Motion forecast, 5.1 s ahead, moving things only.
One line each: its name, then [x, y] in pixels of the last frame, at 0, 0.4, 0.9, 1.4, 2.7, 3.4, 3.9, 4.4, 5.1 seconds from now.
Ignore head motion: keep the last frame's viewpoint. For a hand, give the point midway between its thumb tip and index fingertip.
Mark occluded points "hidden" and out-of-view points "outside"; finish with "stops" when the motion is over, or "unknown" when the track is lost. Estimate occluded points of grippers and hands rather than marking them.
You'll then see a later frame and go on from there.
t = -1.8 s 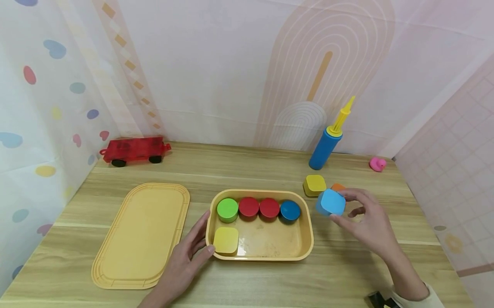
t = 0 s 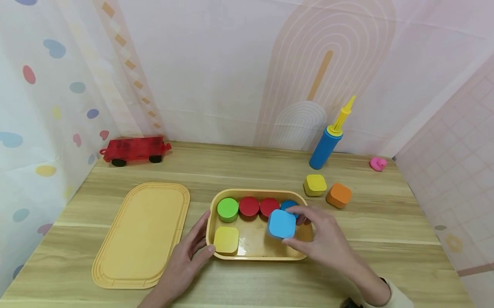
light blue square container: [282, 224] [272, 230] [261, 236] [257, 239] [250, 241] stops
right hand: [272, 226] [263, 231] [251, 237] [248, 239] [243, 235] [251, 226] [271, 213] [293, 205] [323, 198]

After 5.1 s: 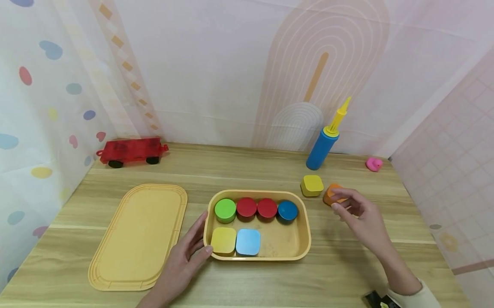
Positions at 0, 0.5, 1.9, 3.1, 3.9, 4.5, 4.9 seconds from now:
orange square container: [334, 194] [334, 194] [336, 196] [336, 197] [331, 197] [316, 206] [304, 212]
right hand: [319, 199] [326, 193] [327, 194] [328, 195] [322, 197] [308, 205] [296, 213]

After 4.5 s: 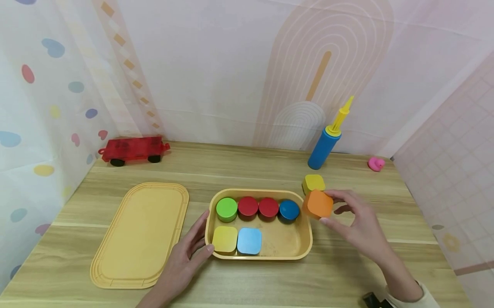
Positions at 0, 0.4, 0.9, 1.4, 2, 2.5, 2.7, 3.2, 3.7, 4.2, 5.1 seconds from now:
orange square container: [318, 205] [306, 212] [296, 221] [284, 229] [278, 233] [275, 234] [273, 236] [273, 239] stops
right hand: [309, 205] [298, 213] [288, 221] [275, 229] [269, 232] [265, 234] [264, 234] [265, 237] [266, 239] [266, 237] [283, 212]

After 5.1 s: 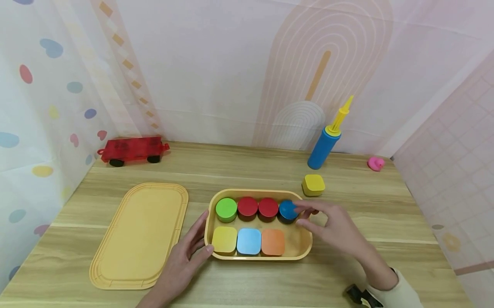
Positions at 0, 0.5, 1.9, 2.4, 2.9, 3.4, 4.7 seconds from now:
yellow square container: [313, 185] [313, 185] [313, 184] [314, 190] [316, 193] [319, 191] [298, 214]
right hand: [283, 212] [302, 193] [303, 182] [304, 186] [305, 190] [309, 188] [287, 213]

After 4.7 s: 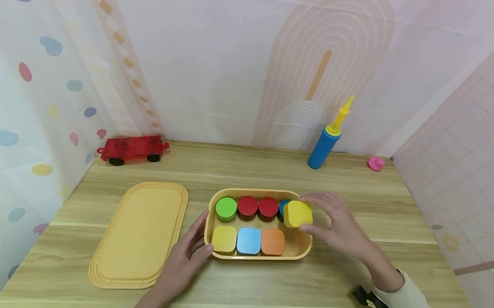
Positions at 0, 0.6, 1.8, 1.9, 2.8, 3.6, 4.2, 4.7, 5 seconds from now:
yellow square container: [298, 214] [297, 226] [295, 234] stops
right hand: [287, 213] [284, 224] [281, 234] [281, 234] [279, 234] [281, 244] [282, 243] [285, 241] [294, 230]

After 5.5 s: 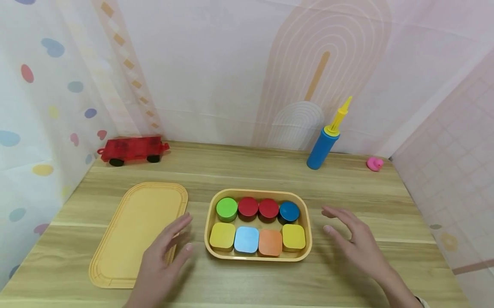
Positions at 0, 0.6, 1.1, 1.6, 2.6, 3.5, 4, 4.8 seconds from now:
pale yellow plastic lid: [140, 234] [140, 234] [140, 234] [141, 235] [139, 237] [138, 227] [162, 223] [219, 231]
left hand: [182, 229] [127, 217] [100, 225] [95, 234] [85, 234] [88, 217] [114, 201] [185, 191]
right hand: [310, 215] [321, 213] [324, 213] [324, 216] [322, 217] [322, 217] [324, 214] [298, 205]

